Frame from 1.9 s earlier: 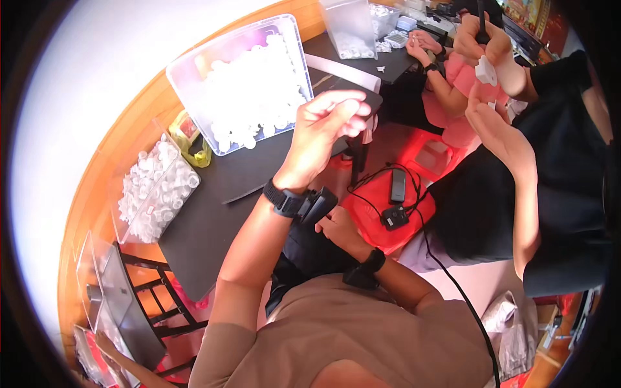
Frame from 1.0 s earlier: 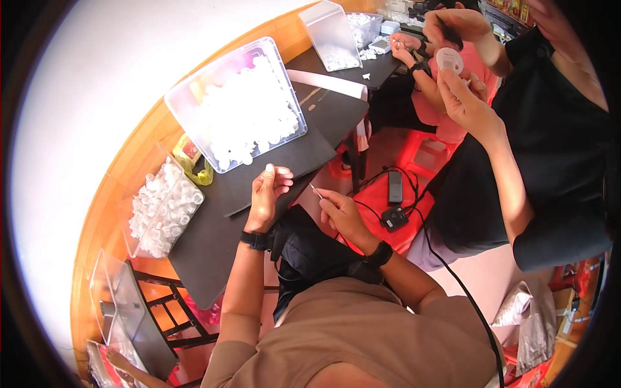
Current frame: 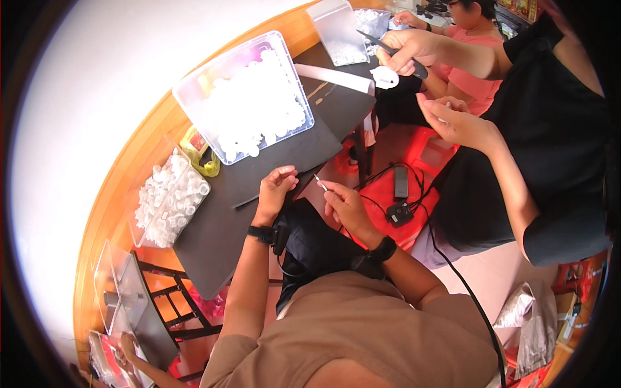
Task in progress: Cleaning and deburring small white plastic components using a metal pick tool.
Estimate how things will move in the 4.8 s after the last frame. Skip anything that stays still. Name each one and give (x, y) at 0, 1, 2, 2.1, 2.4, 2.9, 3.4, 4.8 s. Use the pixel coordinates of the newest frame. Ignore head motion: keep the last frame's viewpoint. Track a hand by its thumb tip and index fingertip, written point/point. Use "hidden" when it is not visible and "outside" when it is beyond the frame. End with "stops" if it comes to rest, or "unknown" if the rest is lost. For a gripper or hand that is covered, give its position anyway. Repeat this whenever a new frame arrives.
metal pick tool: (321, 183) (328, 163) (252, 148) (249, 150) (245, 160) (250, 160) (248, 166) (253, 191)
small white plastic component: hidden hidden (247, 162) (244, 165) (242, 182) (242, 185) (238, 189) (231, 191)
left hand: (292, 176)/(293, 167) (177, 141)/(180, 130) (223, 189)/(218, 172) (230, 188)/(225, 172) (240, 190)/(239, 177) (241, 195)/(238, 180) (242, 197)/(238, 184) (236, 201)/(228, 187)
right hand: (327, 194)/(318, 183) (332, 171)/(326, 163) (247, 158)/(249, 158) (244, 161)/(246, 161) (245, 175)/(244, 174) (248, 179)/(246, 178) (253, 177)/(249, 176) (261, 195)/(249, 188)

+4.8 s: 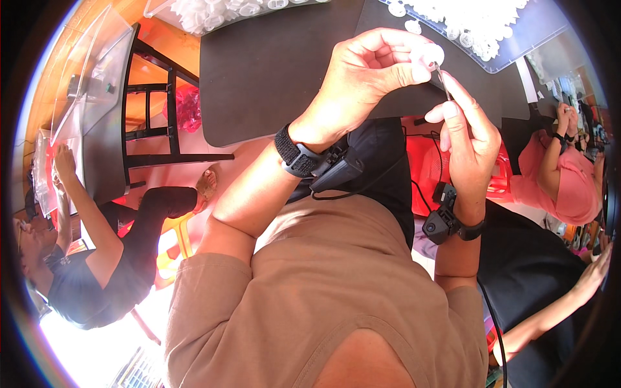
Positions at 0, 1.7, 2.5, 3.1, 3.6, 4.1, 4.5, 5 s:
metal pick tool: (444, 86) hidden hidden (449, 94) (447, 91) (451, 92) (455, 93) (464, 93)
small white plastic component: (430, 57) (436, 60) (438, 58) (440, 65) (436, 61) (439, 63) (443, 64) (450, 65)
left hand: (423, 76)/(426, 46) (426, 73)/(433, 51) (424, 72)/(433, 49) (429, 82)/(438, 57) (429, 82)/(435, 54) (431, 84)/(436, 53) (435, 85)/(439, 55) (442, 85)/(448, 51)

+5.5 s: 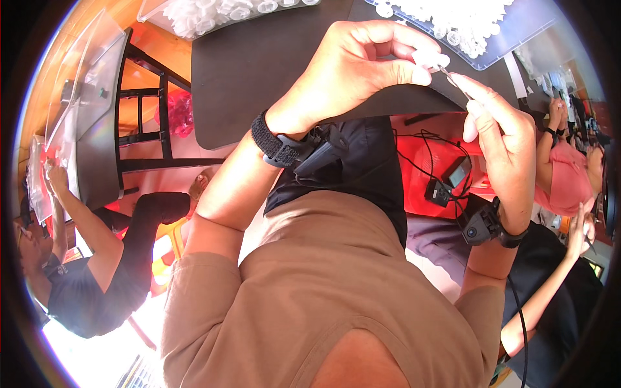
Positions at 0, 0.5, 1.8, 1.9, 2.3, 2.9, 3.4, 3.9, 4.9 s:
metal pick tool: (458, 86) (450, 67) (456, 73) (451, 72) (439, 78) (459, 60) (450, 57) (429, 77) (429, 78)
small white plastic component: (431, 61) (433, 52) (431, 45) (430, 45) (428, 47) (430, 57) (417, 58) (415, 54) (419, 58)
left hand: (425, 80)/(437, 56) (422, 62)/(435, 40) (423, 59)/(428, 34) (424, 61)/(429, 36) (423, 64)/(425, 36) (423, 73)/(430, 54) (409, 72)/(415, 45) (405, 70)/(408, 36) (408, 75)/(412, 40)
right hand: (480, 112)/(458, 77) (474, 109)/(456, 66) (468, 92)/(454, 65) (463, 94)/(450, 65) (455, 102)/(442, 71) (436, 70)/(433, 52) (434, 71)/(429, 59) (446, 106)/(437, 77) (450, 110)/(440, 79)

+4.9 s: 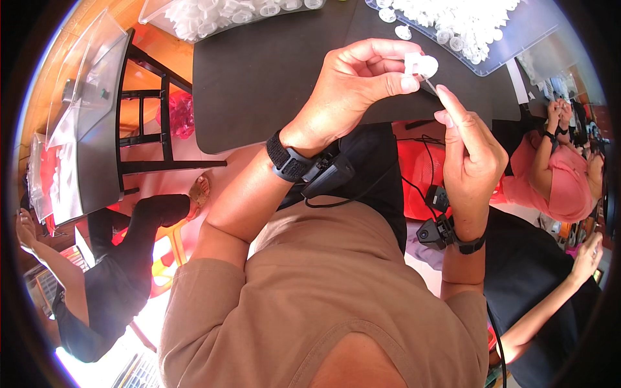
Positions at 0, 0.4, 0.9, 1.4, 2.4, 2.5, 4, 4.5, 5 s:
metal pick tool: (432, 86) (433, 87) (434, 92) (433, 90) (437, 87) (438, 87) (414, 96) (446, 87) (431, 80)
small white plastic component: (422, 66) (421, 65) (421, 65) (421, 66) (425, 66) (425, 66) (407, 88) (411, 64) (411, 64)
left hand: (411, 84)/(415, 48) (412, 86)/(417, 51) (411, 86)/(415, 53) (412, 86)/(416, 53) (413, 85)/(418, 50) (413, 85)/(418, 50) (399, 99)/(408, 81) (403, 79)/(408, 47) (405, 80)/(412, 52)
right hand: (451, 119)/(443, 88) (454, 116)/(448, 91) (452, 117)/(447, 101) (453, 118)/(446, 95) (459, 120)/(450, 86) (458, 120)/(449, 86) (444, 122)/(427, 100) (467, 111)/(454, 88) (453, 116)/(441, 81)

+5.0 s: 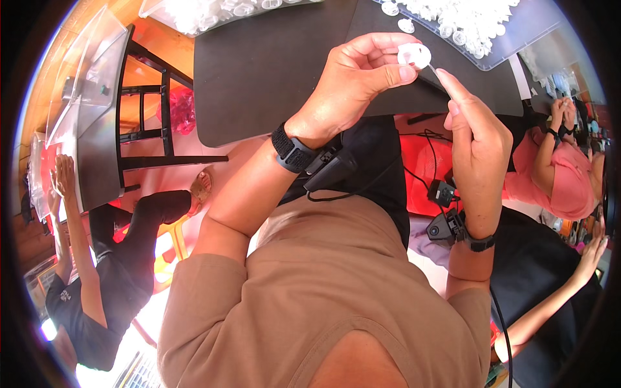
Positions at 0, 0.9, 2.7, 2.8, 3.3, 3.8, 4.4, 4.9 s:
metal pick tool: (435, 72) (425, 68) (429, 62) (429, 62) (426, 67) (421, 70) (430, 64) (432, 67)
right hand: (457, 109)/(445, 72) (452, 101)/(436, 72) (462, 99)/(443, 68) (461, 98)/(442, 68) (455, 99)/(439, 72) (454, 106)/(434, 71) (463, 103)/(443, 69) (469, 101)/(447, 71)

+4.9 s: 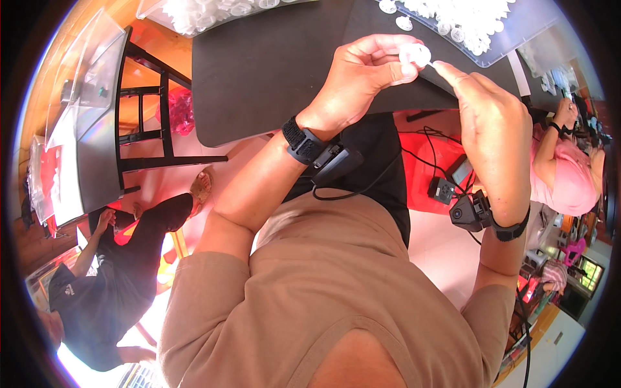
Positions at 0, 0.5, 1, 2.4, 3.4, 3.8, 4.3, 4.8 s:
metal pick tool: (431, 64) (432, 67) (431, 71) (436, 69) (452, 53) (465, 50) (410, 18) (412, 14)
small white plastic component: (414, 55) (418, 53) (420, 58) (422, 63) (419, 42) outside hidden hidden
left hand: (412, 70)/(416, 44) (415, 69)/(414, 41) (417, 74)/(418, 45) (417, 79)/(423, 52) (410, 51)/(419, 29) outside outside (371, 6)/outside
right hand: (468, 97)/(446, 67) (469, 108)/(451, 74) (468, 107)/(446, 73) (468, 103)/(449, 73) (475, 84)/(460, 53) (451, 48)/(457, 33) (409, 25)/(414, 17) (410, 23)/(405, 25)

